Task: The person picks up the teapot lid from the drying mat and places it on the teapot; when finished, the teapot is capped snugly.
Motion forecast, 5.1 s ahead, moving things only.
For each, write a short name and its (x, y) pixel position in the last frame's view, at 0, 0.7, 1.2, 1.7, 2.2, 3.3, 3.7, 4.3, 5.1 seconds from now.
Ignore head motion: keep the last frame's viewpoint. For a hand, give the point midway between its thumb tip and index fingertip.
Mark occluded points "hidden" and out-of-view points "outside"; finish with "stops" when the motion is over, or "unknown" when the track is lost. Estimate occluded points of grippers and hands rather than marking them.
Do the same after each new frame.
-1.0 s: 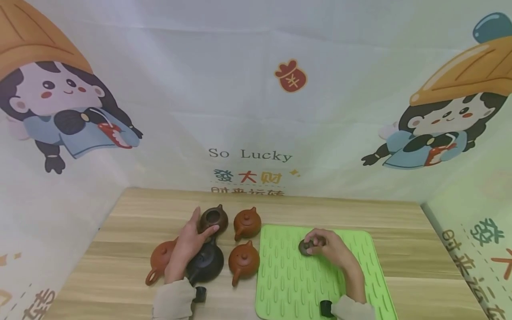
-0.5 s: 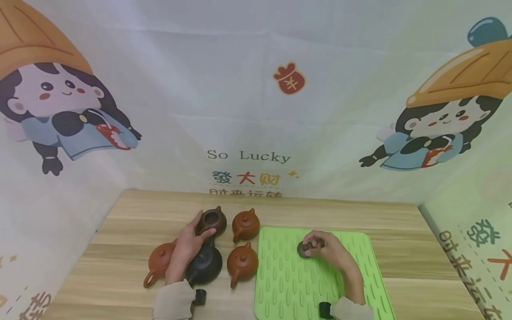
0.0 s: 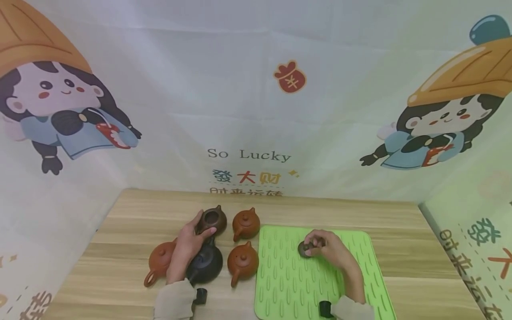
dark brown teapot lid: (306, 249) (298, 237) (291, 231) (280, 227) (272, 224) (250, 220) (241, 216) (223, 212) (212, 217)
right hand: (295, 243) (288, 232) (282, 227) (272, 223) (264, 220) (244, 215) (235, 211) (218, 208) (207, 211)

